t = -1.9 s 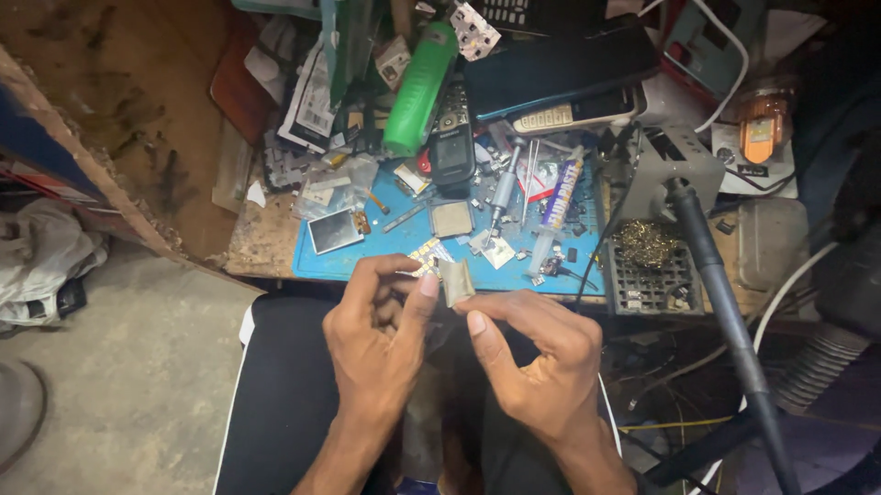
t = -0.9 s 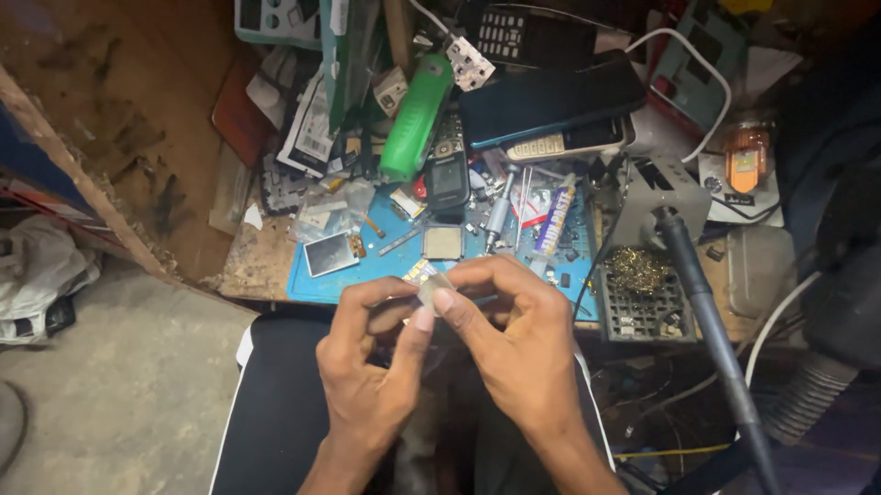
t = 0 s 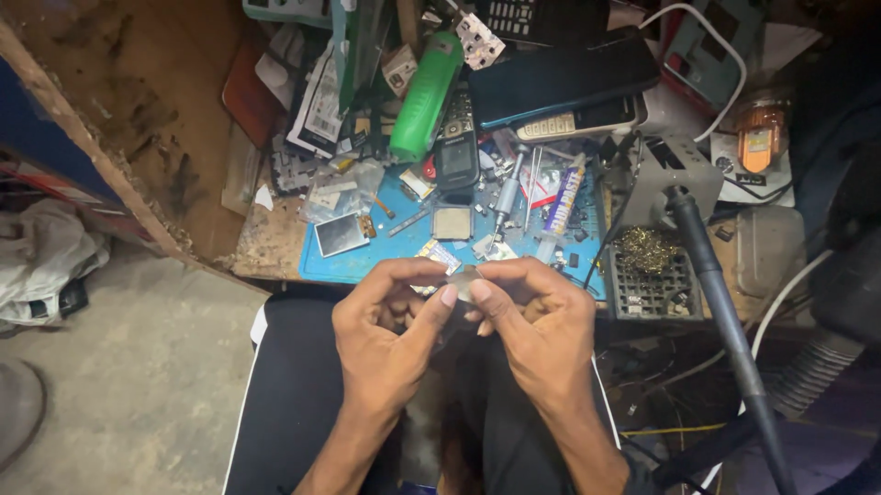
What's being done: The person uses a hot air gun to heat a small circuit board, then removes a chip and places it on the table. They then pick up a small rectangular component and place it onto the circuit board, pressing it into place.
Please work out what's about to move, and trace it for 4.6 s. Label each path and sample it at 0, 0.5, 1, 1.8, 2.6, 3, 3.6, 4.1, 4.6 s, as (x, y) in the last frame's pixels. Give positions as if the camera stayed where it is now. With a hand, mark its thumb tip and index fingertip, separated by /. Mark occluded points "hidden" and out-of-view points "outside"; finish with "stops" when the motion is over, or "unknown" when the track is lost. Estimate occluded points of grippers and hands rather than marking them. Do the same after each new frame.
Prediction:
small circuit board with gold keypad contacts: (434, 261) (434, 261) (434, 261) (416, 275) (411, 280) (423, 290) stops
small folded piece of grey sandpaper: (463, 285) (460, 286) (456, 298) (478, 276) (494, 288) (478, 290) (471, 296) (464, 296) (463, 290)
left hand: (451, 292)/(440, 270) (449, 293)/(439, 259) (450, 293)/(446, 259) (412, 283)/(407, 263) (430, 303)/(407, 261) (436, 311)/(427, 269) (440, 309)/(428, 266) stops
right hand: (475, 285)/(474, 272) (466, 297)/(467, 269) (467, 294)/(472, 269) (484, 290)/(490, 278) (485, 287)/(488, 274) (485, 297)/(473, 269) stops

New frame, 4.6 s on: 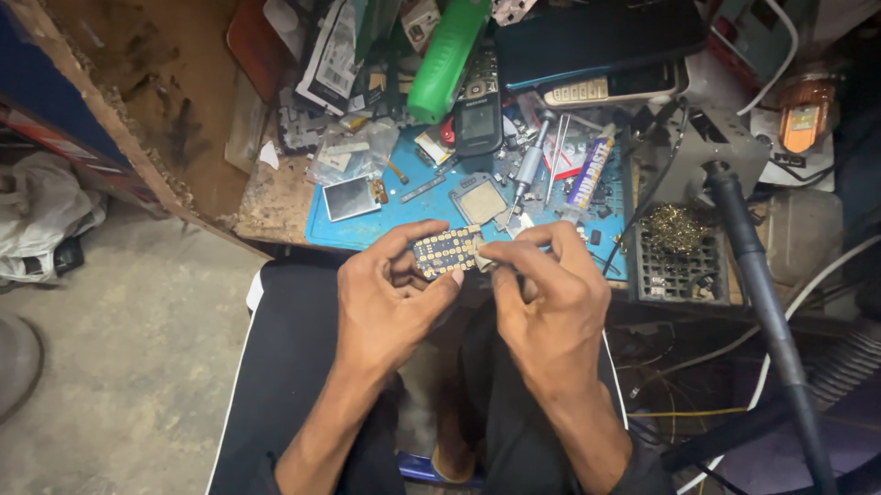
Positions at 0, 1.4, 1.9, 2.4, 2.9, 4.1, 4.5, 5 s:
small folded piece of grey sandpaper: (485, 257) (481, 246) (475, 237) (488, 252) (485, 248) (475, 241) (483, 250) (502, 276)
right hand: (500, 267)/(490, 244) (483, 275)/(479, 242) (478, 265)/(475, 234) (490, 283)/(485, 251) (483, 274)/(480, 243) (489, 265)/(477, 235) (498, 277)/(486, 248) (527, 281)/(515, 269)

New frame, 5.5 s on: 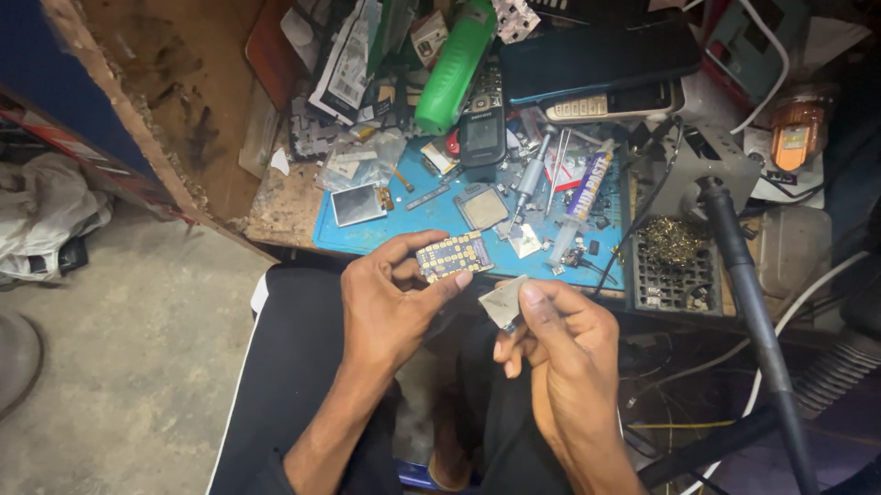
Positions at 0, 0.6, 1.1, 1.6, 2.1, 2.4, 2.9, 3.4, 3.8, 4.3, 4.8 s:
small folded piece of grey sandpaper: (502, 301) (509, 294) (484, 254) (480, 252) (476, 238) (478, 236) (479, 249) (483, 264) (514, 253) (484, 257) (476, 241)
right hand: (533, 292)/(504, 292) (524, 296)/(521, 280) (504, 273)/(500, 240) (486, 284)/(480, 251) (484, 266)/(477, 236) (486, 269)/(478, 242) (496, 281)/(483, 253) (500, 293)/(489, 263) (531, 273)/(529, 250) (482, 281)/(480, 251) (472, 278)/(476, 240)

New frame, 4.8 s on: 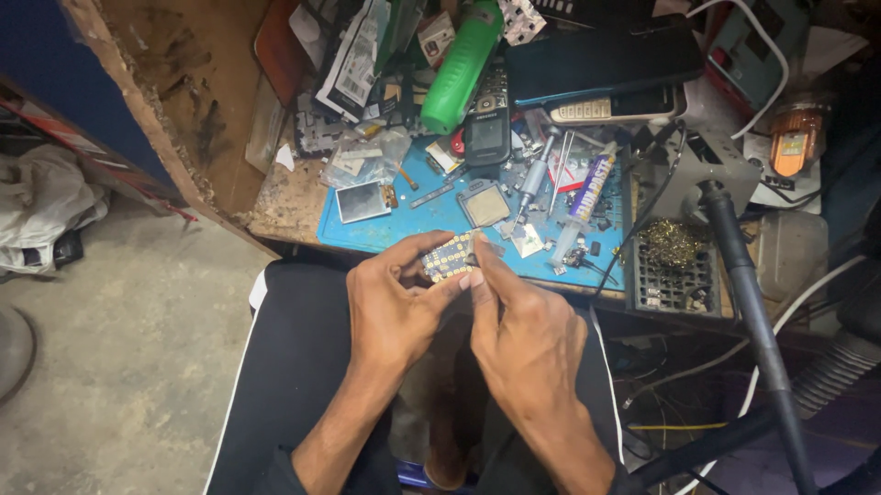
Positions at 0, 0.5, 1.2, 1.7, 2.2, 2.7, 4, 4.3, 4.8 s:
small folded piece of grey sandpaper: (480, 241) (478, 234) (485, 245) (497, 252) (480, 232) (485, 249) (483, 248) (482, 241) (477, 232)
right hand: (476, 277)/(480, 240) (475, 277)/(476, 231) (487, 276)/(496, 238) (505, 264)/(508, 241) (493, 258)/(481, 229) (502, 272)/(485, 251) (485, 282)/(482, 250) (486, 274)/(480, 241) (486, 260)/(478, 229)

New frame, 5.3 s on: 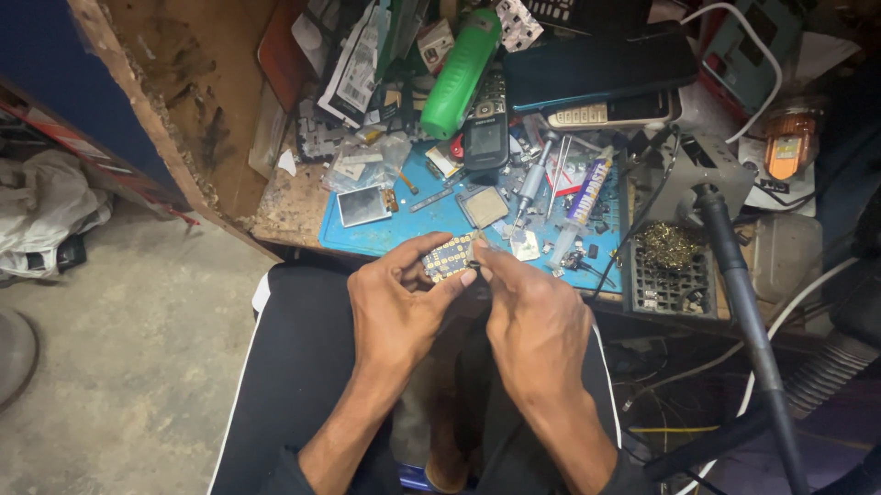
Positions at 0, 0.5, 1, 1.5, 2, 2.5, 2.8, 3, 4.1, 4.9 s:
small circuit board with gold keypad contacts: (454, 256) (452, 258) (452, 259) (453, 258) (456, 258) (449, 259) (443, 257) (441, 256) (445, 255) (436, 256)
small folded piece of grey sandpaper: (479, 243) (485, 262) (478, 238) (484, 250) (490, 284) (502, 306) (505, 295) (510, 289) (445, 205) (416, 168)
left hand: (469, 276)/(443, 234) (466, 275)/(443, 234) (467, 276)/(443, 234) (467, 277)/(442, 236) (467, 277)/(444, 235) (462, 278)/(437, 225) (452, 275)/(424, 228) (449, 273)/(421, 233) (452, 270)/(428, 232) (452, 272)/(430, 230)
right hand: (496, 275)/(483, 245) (496, 295)/(485, 258) (483, 268)/(477, 237) (496, 281)/(485, 250) (513, 301)/(504, 277) (524, 307)/(516, 281) (520, 308)/(524, 281) (528, 298)/(535, 284) (472, 207)/(468, 185) (455, 184)/(425, 151)

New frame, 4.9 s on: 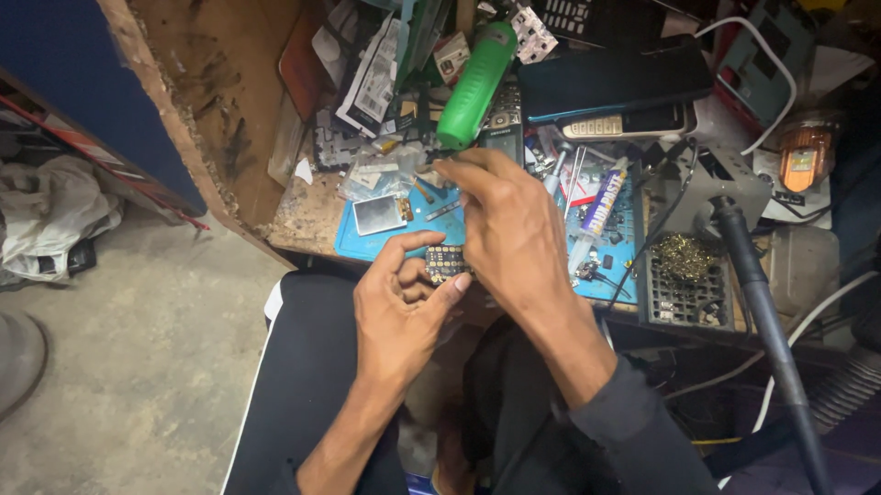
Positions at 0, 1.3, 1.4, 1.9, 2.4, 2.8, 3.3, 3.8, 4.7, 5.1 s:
small circuit board with gold keypad contacts: (449, 264) (468, 269) (469, 266) (459, 259) (458, 256) (458, 255) (456, 253) (459, 256) (467, 268) (466, 265)
small black phone display with beige back: hidden (522, 267) (524, 266) (530, 263) (523, 261) (522, 264) (517, 267) (516, 272) (523, 289) (519, 285)
left hand: (465, 279)/(443, 238) (466, 283)/(452, 235) (466, 281)/(452, 233) (461, 275)/(441, 219) (458, 271)/(439, 224) (458, 270)/(440, 226) (451, 262)/(438, 218) (452, 268)/(444, 220) (461, 270)/(455, 222) (460, 269)/(451, 221)
right hand: (470, 193)/(442, 161) (515, 281)/(523, 247) (517, 279)/(525, 256) (530, 264)/(545, 239) (522, 272)/(533, 252) (524, 269)/(533, 243) (523, 269)/(536, 234) (519, 272)/(526, 229) (522, 272)/(516, 272) (538, 265)/(517, 268)

